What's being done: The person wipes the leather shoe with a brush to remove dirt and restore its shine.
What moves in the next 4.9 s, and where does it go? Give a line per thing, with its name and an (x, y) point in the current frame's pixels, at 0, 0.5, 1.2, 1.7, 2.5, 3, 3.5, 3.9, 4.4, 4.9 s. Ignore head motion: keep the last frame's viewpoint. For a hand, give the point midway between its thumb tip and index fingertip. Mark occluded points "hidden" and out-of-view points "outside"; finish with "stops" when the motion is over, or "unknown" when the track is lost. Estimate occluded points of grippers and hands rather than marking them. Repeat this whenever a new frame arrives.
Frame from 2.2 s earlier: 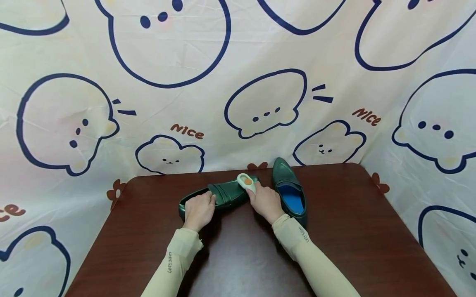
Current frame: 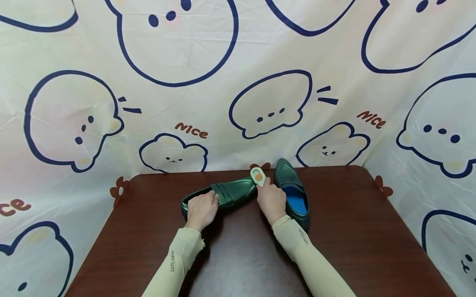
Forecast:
pale green and orange shoe brush: (259, 178) (232, 187) (239, 187) (260, 181) (234, 186) (253, 183) (241, 184) (228, 185) (250, 182) (260, 179)
left hand: (211, 200) (218, 206) (220, 210) stops
right hand: (257, 185) (232, 195) (238, 194) (258, 190) (233, 195) (252, 189) (240, 191) (228, 194) (248, 187) (258, 187)

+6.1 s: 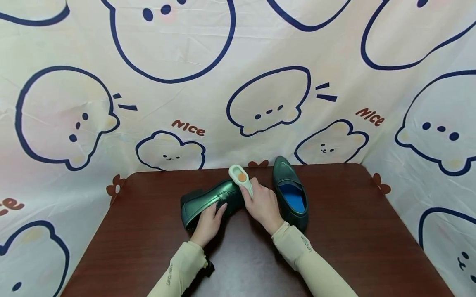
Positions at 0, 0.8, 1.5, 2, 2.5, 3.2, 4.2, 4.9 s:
green leather loafer: (219, 199) (220, 193) (221, 194) (230, 185) (228, 185) (221, 187) (231, 183) (232, 183)
pale green and orange shoe brush: (242, 178) (235, 182) (233, 183) (220, 185) (199, 193) (232, 181) (218, 185) (217, 184)
left hand: (219, 210) (218, 201) (183, 206) (185, 199) (187, 199) (187, 197) (188, 200) (188, 201)
right hand: (241, 187) (234, 192) (232, 193) (220, 196) (202, 204) (230, 192) (219, 195) (220, 193)

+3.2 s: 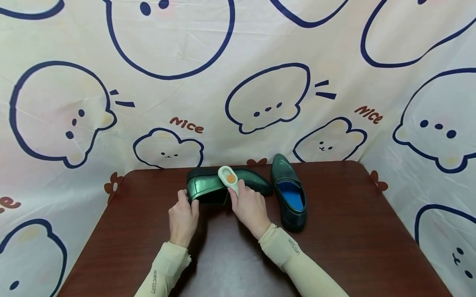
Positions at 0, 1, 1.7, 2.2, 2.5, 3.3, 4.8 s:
green leather loafer: (220, 185) (230, 181) (231, 181) (229, 182) (229, 183) (225, 188) (223, 189)
pale green and orange shoe brush: (231, 179) (217, 183) (215, 182) (208, 184) (211, 183) (240, 177) (236, 182)
right hand: (229, 190) (218, 193) (219, 191) (212, 195) (213, 194) (239, 187) (236, 194)

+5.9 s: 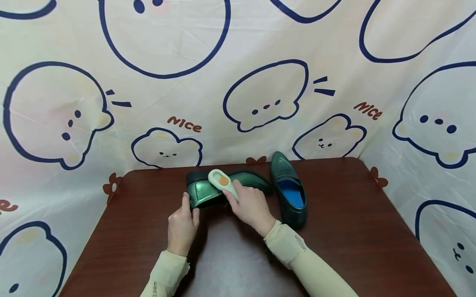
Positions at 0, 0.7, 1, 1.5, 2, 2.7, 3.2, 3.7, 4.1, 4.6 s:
pale green and orange shoe brush: (223, 181) (241, 174) (248, 170) (227, 180) (247, 175) (232, 188) (256, 179) (252, 180) (248, 184) (241, 184)
left hand: (185, 200) (187, 200) (188, 200) (188, 200) (187, 202) (188, 202) (185, 202) (183, 209) (186, 213) (203, 195)
right hand: (225, 192) (241, 183) (247, 181) (228, 191) (246, 186) (233, 197) (254, 191) (251, 192) (248, 193) (241, 194)

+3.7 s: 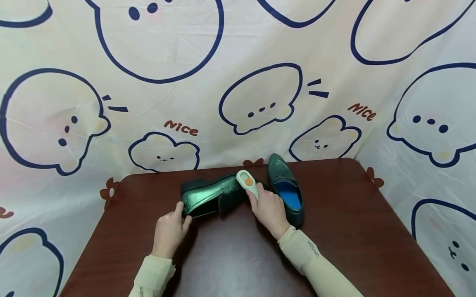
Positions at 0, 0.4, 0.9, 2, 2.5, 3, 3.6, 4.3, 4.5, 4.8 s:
pale green and orange shoe brush: (248, 182) (244, 186) (238, 187) (224, 176) (246, 170) (221, 175) (241, 168) (223, 173) (227, 172) (240, 169)
left hand: (180, 212) (183, 216) (200, 198) stops
right hand: (248, 194) (245, 195) (238, 196) (223, 184) (242, 178) (221, 183) (239, 176) (223, 180) (226, 179) (238, 177)

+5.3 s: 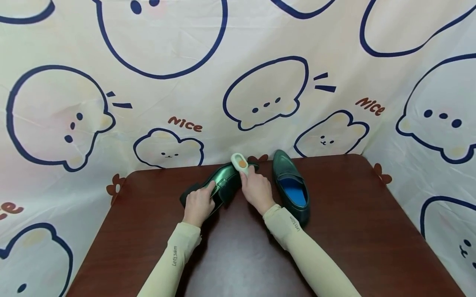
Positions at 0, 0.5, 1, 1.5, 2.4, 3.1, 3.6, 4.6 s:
pale green and orange shoe brush: (241, 164) (234, 163) (236, 162) (252, 164) (240, 164) (252, 163) (241, 164) (255, 166)
right hand: (240, 175) (232, 172) (233, 172) (247, 171) (238, 172) (248, 171) (238, 174) (251, 173)

